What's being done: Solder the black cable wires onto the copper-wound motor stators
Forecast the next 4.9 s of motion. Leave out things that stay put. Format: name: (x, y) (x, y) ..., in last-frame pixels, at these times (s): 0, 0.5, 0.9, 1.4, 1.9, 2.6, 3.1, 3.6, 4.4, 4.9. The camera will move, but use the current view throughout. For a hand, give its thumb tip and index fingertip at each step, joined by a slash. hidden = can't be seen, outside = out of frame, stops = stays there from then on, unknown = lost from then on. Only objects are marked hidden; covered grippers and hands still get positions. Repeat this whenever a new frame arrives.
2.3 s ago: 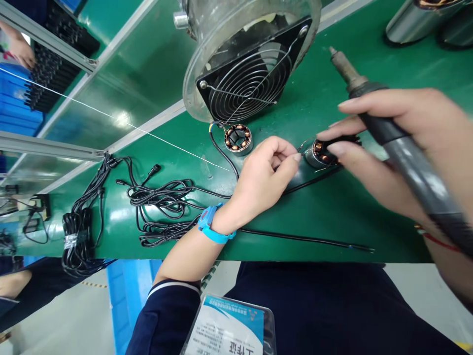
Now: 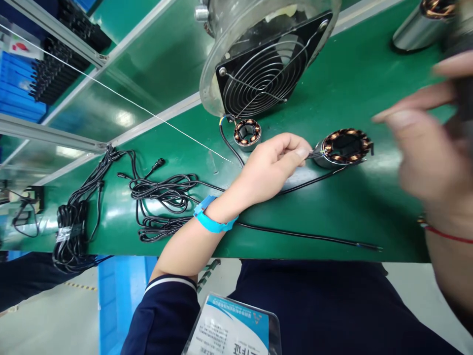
soldering iron: hidden (373, 159) (378, 157) (386, 156) (386, 151) (405, 140) (396, 141) (414, 143) (390, 148) (397, 151)
left hand: (312, 146)/(309, 155) (308, 150)/(307, 159) (304, 149)/(299, 159) (314, 153)/(306, 157) (336, 164)/(299, 161) (341, 159)/(304, 163) (341, 153)/(300, 158) (328, 153)/(298, 158) (318, 155)/(306, 165) (311, 158)/(303, 167)

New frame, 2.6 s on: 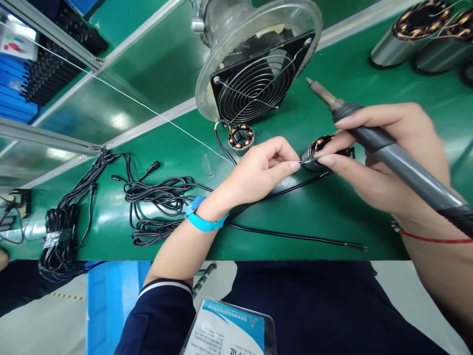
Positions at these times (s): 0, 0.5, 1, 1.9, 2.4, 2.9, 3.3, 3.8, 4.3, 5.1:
soldering iron: (381, 146) (374, 147) (388, 149) (369, 153) (375, 156) (462, 89) (469, 115) outside (461, 155) (362, 163)
copper-wound motor stator: (324, 153) (324, 153) (324, 153) (324, 153) (324, 153) (324, 153) (324, 153) (324, 153) (324, 153) (310, 151)
left hand: (326, 163)/(294, 166) (325, 158)/(290, 162) (315, 157)/(288, 162) (306, 159)/(296, 168) (300, 161)/(293, 170) (289, 141)/(277, 149) (274, 130)/(268, 140) (351, 158)/(349, 165) (333, 170)/(324, 183) (296, 182)/(295, 188)
right hand: (316, 159)/(332, 126) (316, 161)/(330, 121) (325, 159)/(344, 116) (313, 161)/(328, 123) (320, 160)/(326, 138) (368, 125)/(423, 65) unknown

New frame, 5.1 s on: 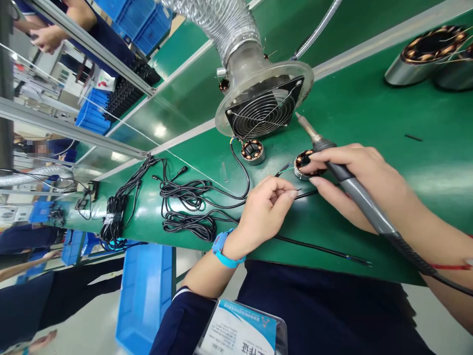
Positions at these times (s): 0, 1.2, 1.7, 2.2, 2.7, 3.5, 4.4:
soldering iron: (346, 177) (343, 174) (342, 176) (338, 175) (328, 179) (335, 176) (318, 180)
left hand: (294, 190)/(293, 195) (292, 177)/(291, 182) (293, 177)/(295, 184) (300, 174)/(295, 177) (282, 183)/(282, 191) (289, 181)/(288, 185) (287, 177)/(285, 183)
right hand: (313, 178)/(307, 161) (302, 170)/(304, 150) (305, 170)/(302, 153) (308, 170)/(302, 153) (307, 170)/(297, 157) (314, 172)/(305, 153) (304, 175)/(292, 159)

